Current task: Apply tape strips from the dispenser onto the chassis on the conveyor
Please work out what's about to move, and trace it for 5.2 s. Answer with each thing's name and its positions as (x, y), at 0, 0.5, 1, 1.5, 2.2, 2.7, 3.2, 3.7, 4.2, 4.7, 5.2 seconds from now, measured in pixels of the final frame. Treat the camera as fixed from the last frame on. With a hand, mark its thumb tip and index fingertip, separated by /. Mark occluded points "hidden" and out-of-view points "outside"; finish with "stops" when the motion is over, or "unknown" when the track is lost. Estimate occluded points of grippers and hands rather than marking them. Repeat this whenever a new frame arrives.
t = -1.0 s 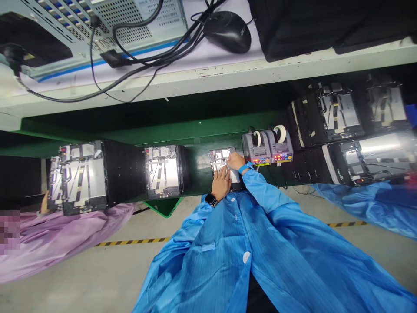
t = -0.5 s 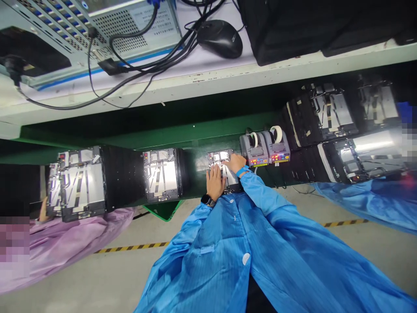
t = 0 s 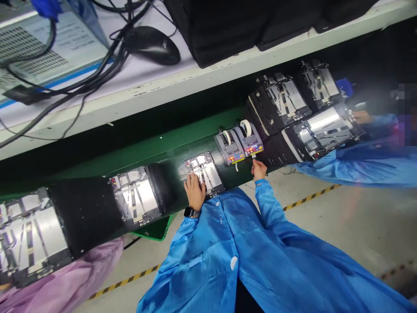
small white tape strip: (253, 156) (252, 160) (248, 163) (204, 142) (199, 148) (201, 142) (199, 145) (182, 161) (179, 162) (182, 163) (187, 172)
small white tape strip: hidden (259, 157) (257, 159) (209, 157) (203, 157) (204, 158) (201, 161) hidden hidden hidden hidden
left hand: (203, 184)/(197, 174) (203, 184)/(199, 175) (212, 159)/(200, 152) (206, 160)/(200, 154) (207, 158)/(201, 155) (207, 159)/(201, 155) (183, 167)/(181, 164) (191, 170)/(189, 168) (191, 170)/(189, 168) (192, 169)/(189, 168) (191, 169)/(185, 167)
right hand: (251, 158)/(252, 163) (257, 156)/(259, 159) (249, 164)/(256, 160) (210, 157)/(206, 143) (209, 160)/(201, 149) (209, 160)/(202, 141) (207, 163)/(202, 144) (195, 168)/(184, 161) (193, 166)/(182, 162) (194, 166)/(185, 162) (197, 174)/(193, 170)

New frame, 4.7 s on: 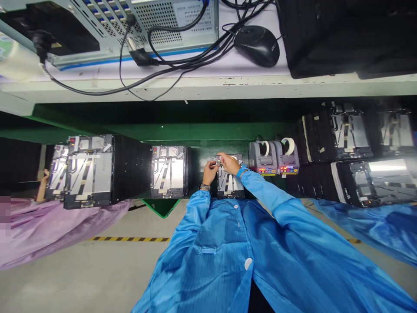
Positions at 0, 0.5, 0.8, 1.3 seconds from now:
small white tape strip: (217, 156) (220, 165) stops
right hand: (224, 163)/(217, 156) (226, 171)/(223, 166) (225, 169)/(222, 166) (228, 165)/(222, 165)

